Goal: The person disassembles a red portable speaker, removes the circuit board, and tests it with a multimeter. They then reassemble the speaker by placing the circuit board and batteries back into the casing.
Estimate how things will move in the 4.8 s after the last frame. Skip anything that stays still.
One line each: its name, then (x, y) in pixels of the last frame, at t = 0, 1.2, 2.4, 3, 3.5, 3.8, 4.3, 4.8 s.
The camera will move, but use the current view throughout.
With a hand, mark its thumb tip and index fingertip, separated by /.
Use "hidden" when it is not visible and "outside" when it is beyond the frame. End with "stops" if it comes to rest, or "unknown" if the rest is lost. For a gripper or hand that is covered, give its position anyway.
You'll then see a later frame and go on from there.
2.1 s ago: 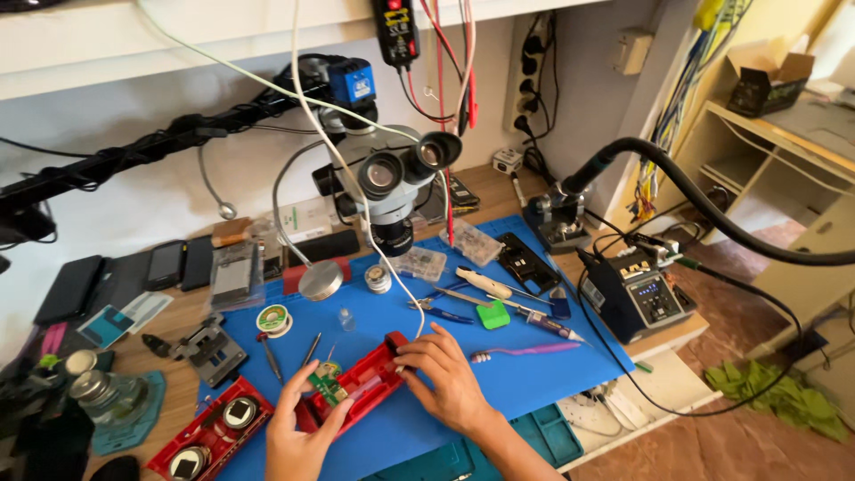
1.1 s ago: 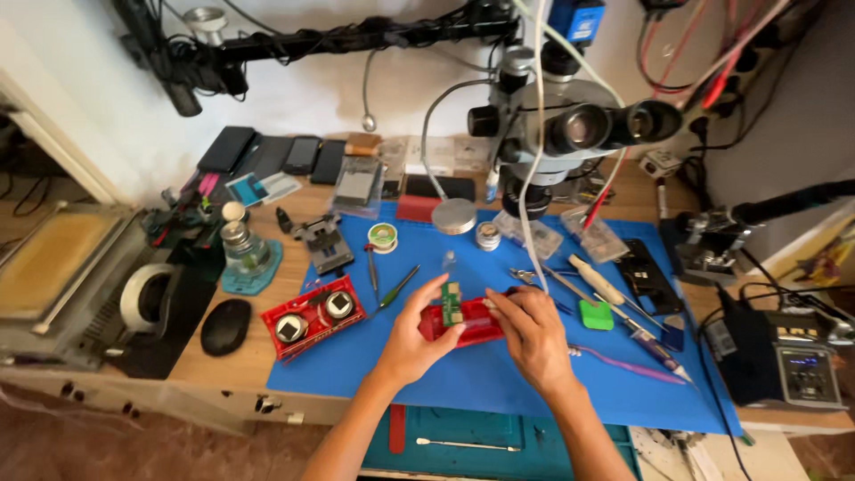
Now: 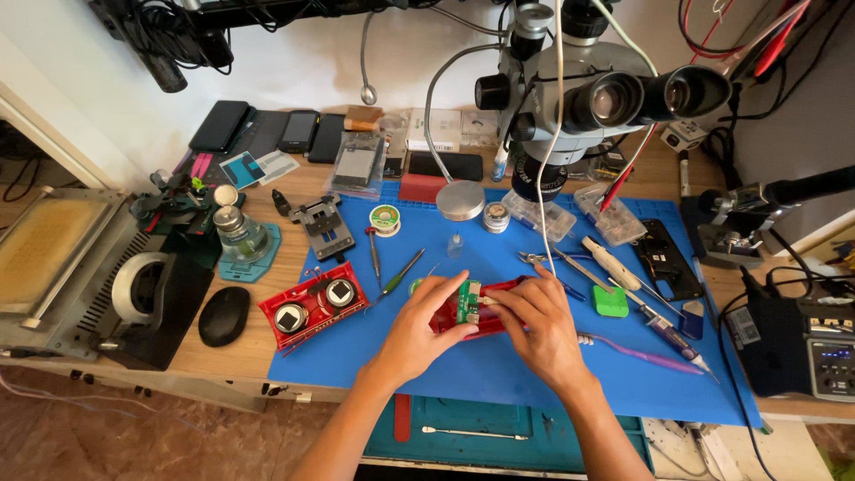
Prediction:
small green circuit board: (469, 302) (470, 304) (479, 299) (479, 314) (477, 313) (478, 317) (460, 291) (427, 267)
white charging cable: (544, 167) (543, 174) (545, 173) (552, 168) (564, 158) (565, 160) (561, 147) (548, 148)
left hand: (474, 329)/(468, 271) (467, 305)/(466, 292) (469, 311)/(473, 290) (484, 340)/(480, 288) (486, 339)/(483, 291) (486, 346)/(487, 291) (470, 316)/(467, 271) (402, 263)/(437, 250)
right hand: (490, 306)/(487, 291) (487, 314)/(485, 301) (495, 302)/(499, 299) (492, 314)/(492, 305) (495, 319)/(491, 304) (495, 323)/(491, 307) (536, 277)/(544, 257) (502, 338)/(528, 262)

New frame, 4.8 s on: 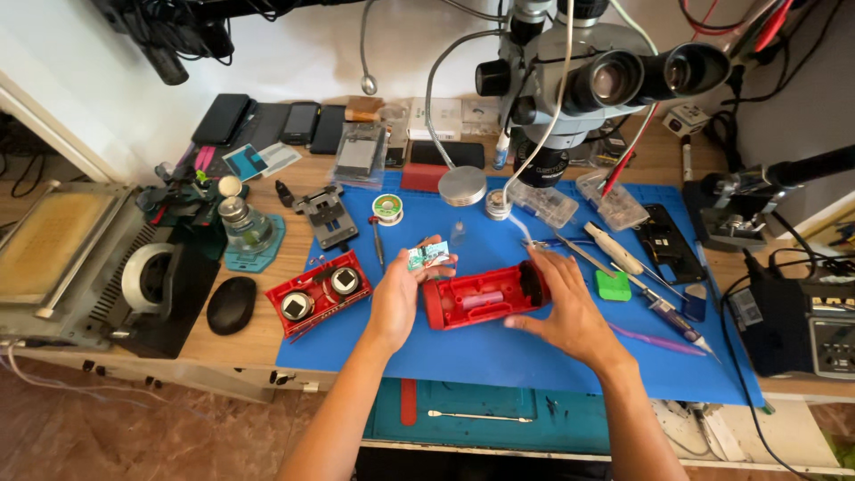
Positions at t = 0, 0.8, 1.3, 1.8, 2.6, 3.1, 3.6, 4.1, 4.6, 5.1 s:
small green circuit board: (429, 255) (442, 266) (472, 263) (482, 250) (502, 291) (500, 286) (469, 247) (468, 267) (463, 272) (459, 271)
red hollow speaker casing: (486, 295) (512, 284) (494, 272) stops
left hand: (405, 252)/(439, 238) (445, 277)/(434, 241) (465, 277)/(465, 237) (488, 269)/(472, 226) (510, 318)/(495, 261) (503, 306)/(494, 263) (471, 261)/(468, 252) (463, 267)/(463, 243) (472, 286)/(474, 252) (463, 282)/(476, 253)
right hand: (504, 324)/(529, 249) (527, 311)/(555, 255) (480, 284)/(485, 269) (575, 263)/(582, 248) (517, 303)/(522, 270) (513, 286)/(511, 263) (485, 283)/(487, 273) (479, 276)/(476, 275) (474, 287)/(473, 281) (480, 285)/(473, 278)

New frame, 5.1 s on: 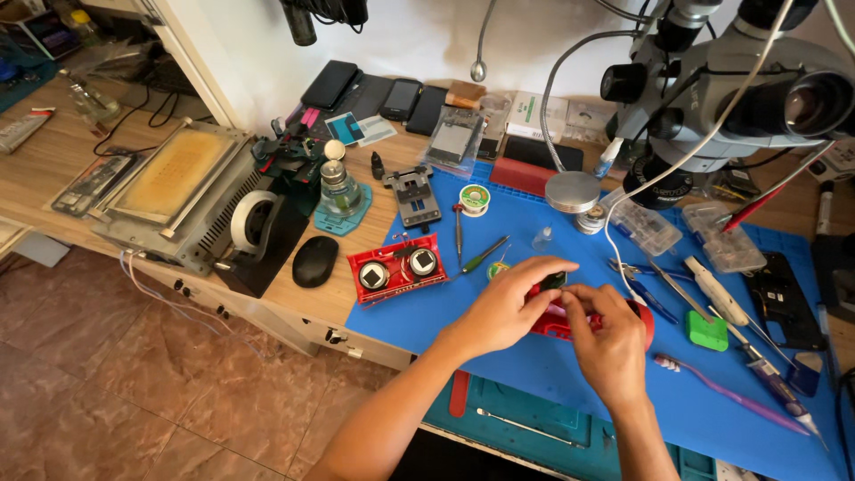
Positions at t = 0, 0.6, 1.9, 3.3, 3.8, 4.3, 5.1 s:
small green circuit board: (553, 281) (530, 254) (487, 257) (542, 321) (542, 321) (555, 325) (609, 344)
red hollow speaker casing: (572, 318) (572, 310) (570, 313) (612, 275) stops
red panel with two speaker drivers: (398, 269) (398, 269) (398, 269) (398, 269) (398, 270) (462, 307) (539, 333)
left hand: (556, 293)/(577, 266) (531, 269)/(543, 233) (476, 267)/(467, 238) (497, 310)/(490, 268) (392, 303)/(367, 242) (449, 352)/(413, 259) (522, 368)/(530, 293)
right hand: (569, 299)/(563, 291) (590, 277)/(586, 271) (603, 363)/(630, 302) (648, 330)/(702, 308) (553, 350)/(563, 317) (554, 340)/(565, 327) (606, 359)/(622, 346)

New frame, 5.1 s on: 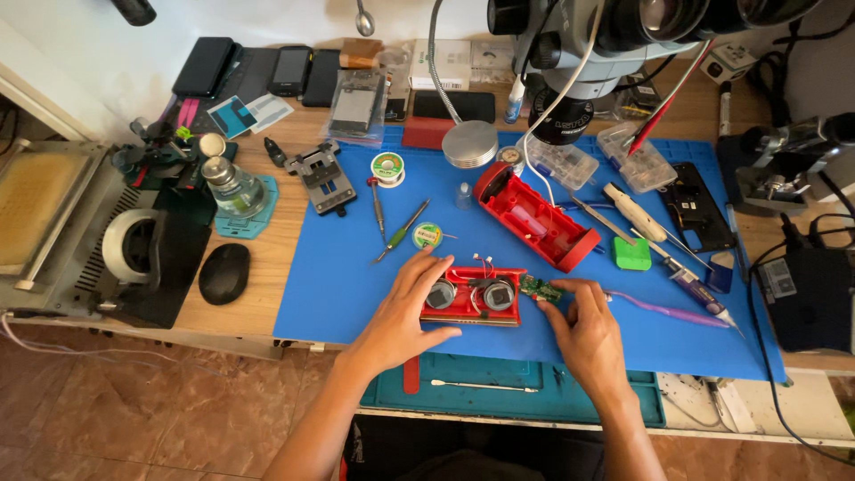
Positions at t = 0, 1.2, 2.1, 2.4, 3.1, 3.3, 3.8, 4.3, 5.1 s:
small green circuit board: (541, 289) (515, 268) (512, 284) (516, 277) (505, 283) (510, 278) (518, 267) (518, 267) (480, 261)
red panel with two speaker drivers: (470, 295) (461, 284) (458, 292) (460, 291) (452, 297) stops
left hand: (460, 334)/(452, 258) (454, 287)/(419, 245) (453, 273)/(451, 266) (459, 276)/(458, 271) (462, 275)/(466, 266) (461, 275)/(467, 265) (462, 277)/(466, 262) (455, 274)/(464, 263) (466, 277)/(466, 262)
right hand: (541, 303)/(554, 287) (528, 287)/(529, 272) (524, 303)/(524, 288) (520, 297)/(531, 279) (505, 303)/(521, 278) (508, 297)/(522, 270) (521, 292)/(535, 258) (520, 292)/(533, 259) (492, 266)/(492, 249)

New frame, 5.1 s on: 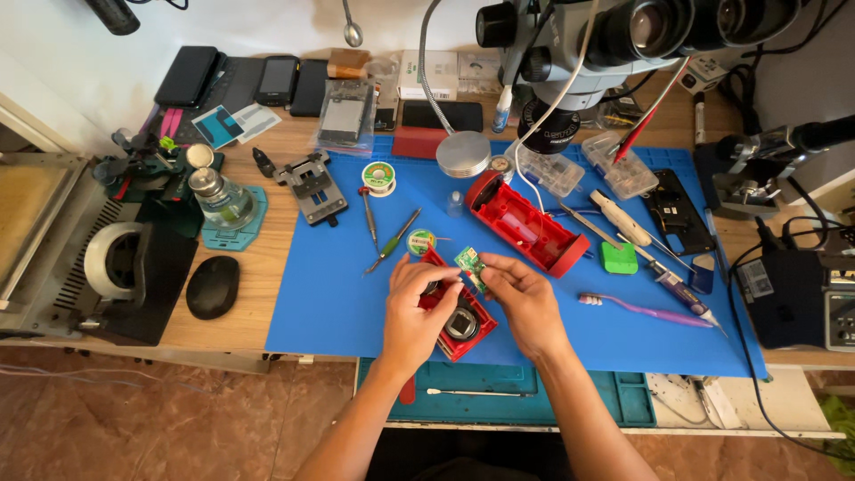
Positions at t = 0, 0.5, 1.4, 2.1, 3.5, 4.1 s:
left hand: (460, 285)/(461, 269) (458, 281)/(453, 256) (454, 279)/(450, 271) (456, 280)/(441, 273) (452, 279)/(438, 262) (449, 280)/(442, 268)

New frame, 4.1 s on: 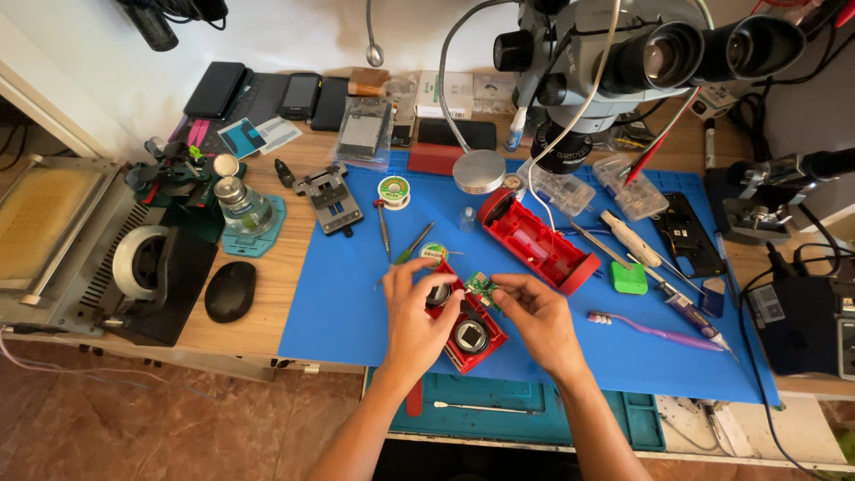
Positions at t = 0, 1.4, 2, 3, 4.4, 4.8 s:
left hand: (460, 294)/(454, 281) (460, 294)/(461, 290) (464, 297)/(460, 296) (466, 293)/(462, 291) (467, 336)/(438, 279) (452, 307)/(441, 273)
right hand: (496, 296)/(494, 278) (486, 287)/(480, 274) (484, 287)/(476, 273) (468, 291)/(477, 275) (501, 288)/(495, 267) (499, 286)/(492, 265)

